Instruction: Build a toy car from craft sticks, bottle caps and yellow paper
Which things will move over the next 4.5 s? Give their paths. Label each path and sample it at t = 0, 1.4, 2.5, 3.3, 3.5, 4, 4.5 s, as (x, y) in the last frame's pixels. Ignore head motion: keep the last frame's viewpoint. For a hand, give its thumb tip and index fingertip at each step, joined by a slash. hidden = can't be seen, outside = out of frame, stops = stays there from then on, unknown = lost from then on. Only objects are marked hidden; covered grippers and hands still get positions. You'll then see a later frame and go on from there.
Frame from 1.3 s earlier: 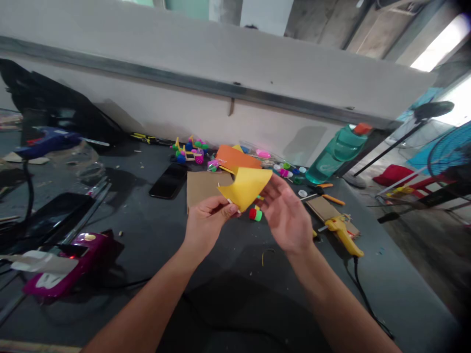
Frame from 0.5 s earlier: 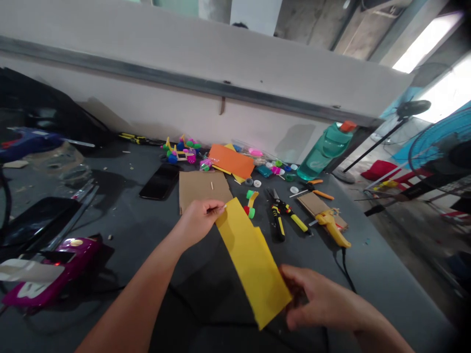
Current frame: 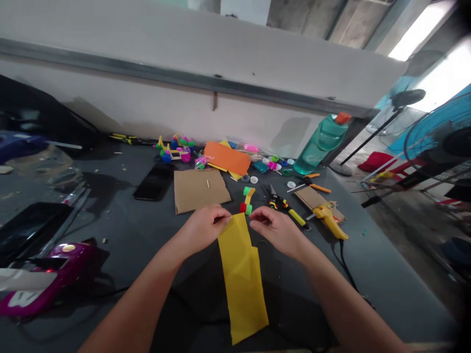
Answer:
yellow paper strip: (243, 277) (242, 234) (249, 239) (240, 257) (239, 257) stops
left hand: (229, 218)/(233, 223) (223, 206)/(219, 208) (230, 210)/(225, 183) (236, 240)/(248, 239) (240, 237)/(248, 238) (246, 234)/(247, 239) (245, 230)/(244, 237)
right hand: (253, 223)/(251, 220) (255, 229)/(257, 234) (260, 225)/(258, 231) (248, 229)/(249, 232) (247, 230)/(249, 234) stops

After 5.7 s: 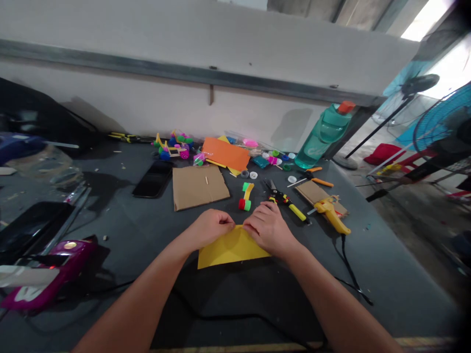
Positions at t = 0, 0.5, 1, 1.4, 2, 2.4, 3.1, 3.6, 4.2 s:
yellow paper strip: (232, 248) (237, 247) (238, 248) (238, 249) (241, 246) (241, 223) (237, 251) (233, 268) (232, 268)
black and yellow snips: (272, 197) (272, 197) (272, 197) (272, 197) (272, 197) (272, 197) (293, 227) (267, 234) (259, 228)
short wooden stick: hidden (239, 225) (238, 224) (240, 225) (242, 223) (233, 207) (234, 227) (234, 244) (233, 243)
left hand: (234, 227)/(235, 232) (234, 225)/(234, 229) (229, 225)/(235, 227) (234, 226)/(236, 228) (237, 221)/(240, 222) (229, 208)/(230, 210) (229, 226)/(234, 231) (230, 239)/(236, 243) (230, 239)/(234, 243)
right hand: (246, 224)/(246, 229) (243, 227)/(244, 228) (245, 226)/(246, 227) (246, 226)/(247, 228) (250, 218)/(250, 222) (281, 213)/(285, 200) (315, 235)/(293, 213) (293, 233)/(280, 230) (287, 226)/(270, 229)

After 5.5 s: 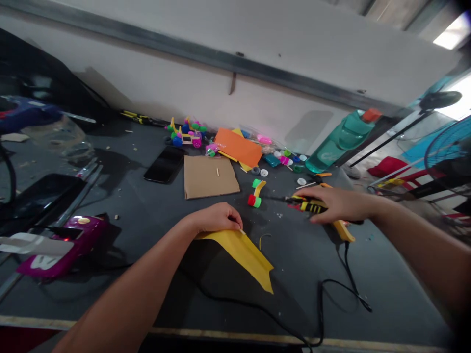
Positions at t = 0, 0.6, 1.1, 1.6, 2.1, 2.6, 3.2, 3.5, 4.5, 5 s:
yellow paper strip: (241, 252) (245, 233) (237, 231) (227, 234) (228, 233) (227, 231) (268, 210) (274, 222) (208, 165) (220, 163)
black and yellow snips: (305, 204) (282, 197) (272, 197) stops
short wooden stick: (242, 231) (243, 213) (237, 200) (217, 171) (217, 182) stops
left hand: (239, 229)/(241, 232) (240, 208)/(238, 213) (234, 212)/(237, 205) (218, 215)/(224, 216) (219, 215)/(224, 216) (224, 211)/(224, 212) (251, 203)/(245, 208) (256, 208)/(250, 214) (210, 175)/(205, 169) (209, 173)/(203, 167)
right hand: (308, 219)/(291, 202) (277, 201)/(282, 194) (244, 196)/(242, 199) (219, 171)/(221, 171) (222, 184)/(225, 186) (240, 164)/(243, 172) (271, 204)/(269, 199) (276, 204)/(274, 203) (218, 177)/(215, 184) (269, 185)/(273, 181)

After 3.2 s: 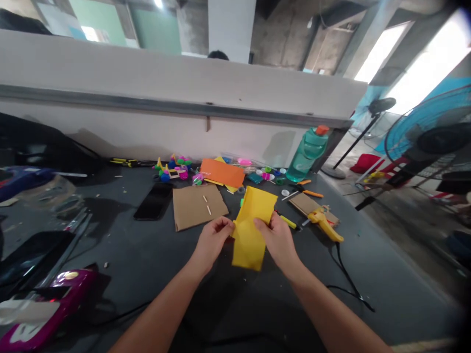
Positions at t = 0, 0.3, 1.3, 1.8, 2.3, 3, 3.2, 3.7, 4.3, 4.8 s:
yellow paper strip: (253, 227) (261, 238) (193, 196) (203, 193) (203, 197) (206, 201) (210, 202) (211, 200) (217, 201) (217, 201)
black and yellow snips: (246, 216) (246, 216) (246, 216) (246, 216) (234, 234) (217, 258) (221, 255) (225, 254) stops
left hand: (237, 224)/(233, 230) (241, 228)/(238, 235) (195, 205)/(191, 201) (194, 204)/(189, 199) (192, 203)/(183, 197) (198, 206)/(192, 202) (204, 208)/(199, 203) (206, 208)/(197, 200) (210, 208)/(201, 201) (211, 209)/(201, 201)
right hand: (255, 221)/(254, 217) (260, 220)/(259, 219) (203, 206)/(202, 213) (251, 204)/(255, 199) unknown

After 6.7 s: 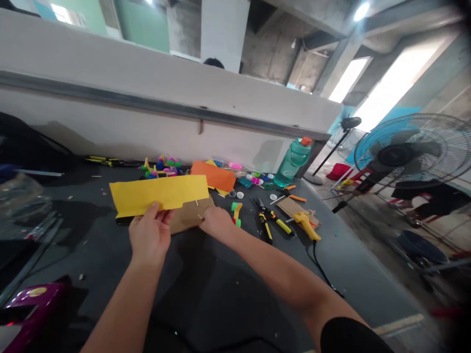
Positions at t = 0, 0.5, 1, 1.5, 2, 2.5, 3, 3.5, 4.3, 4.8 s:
yellow paper strip: (160, 194) (215, 210) (218, 215) (220, 219) (224, 221) (221, 220) (221, 220) (229, 229) (227, 222) (222, 218)
short wooden stick: (200, 217) (239, 232) (247, 227) (236, 232) (238, 232) (236, 232) (238, 231) (242, 232) (243, 231) (238, 227)
left hand: (163, 203)/(155, 199) (217, 216)/(213, 211) unknown
right hand: (205, 223)/(204, 222) (238, 235)/(240, 236) (245, 231)/(246, 231) (244, 235)/(238, 236) (244, 234)/(239, 234) (245, 234)/(237, 235) (244, 233)/(249, 230) (245, 230)/(253, 228) (247, 228)/(255, 220) (242, 225)/(240, 230)

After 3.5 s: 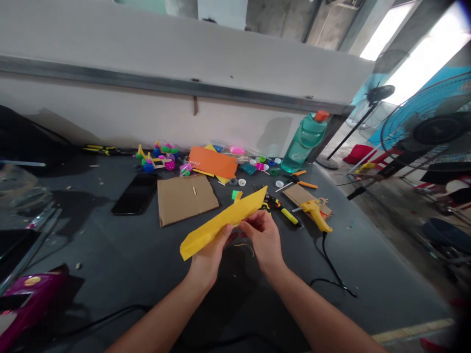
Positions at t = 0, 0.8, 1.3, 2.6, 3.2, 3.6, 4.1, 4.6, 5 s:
yellow paper strip: (223, 222) (221, 214) (215, 209) (220, 214) (214, 211) (218, 212) (225, 208) (221, 212) (220, 212)
left hand: (233, 224)/(231, 216) (236, 224)/(234, 222) (227, 221)/(226, 220) (233, 224)/(235, 228) (228, 224)/(228, 226) (230, 225)/(231, 227) (227, 221)/(232, 222) (231, 222)/(229, 225) (231, 223)/(228, 224)
right hand: (241, 223)/(251, 221) (244, 221)/(254, 211) (237, 218)/(236, 223) (240, 218)/(241, 226) (237, 222)/(236, 217) (236, 221)/(238, 220) (244, 216)/(245, 221) (239, 220)/(240, 227) (239, 222)/(240, 224)

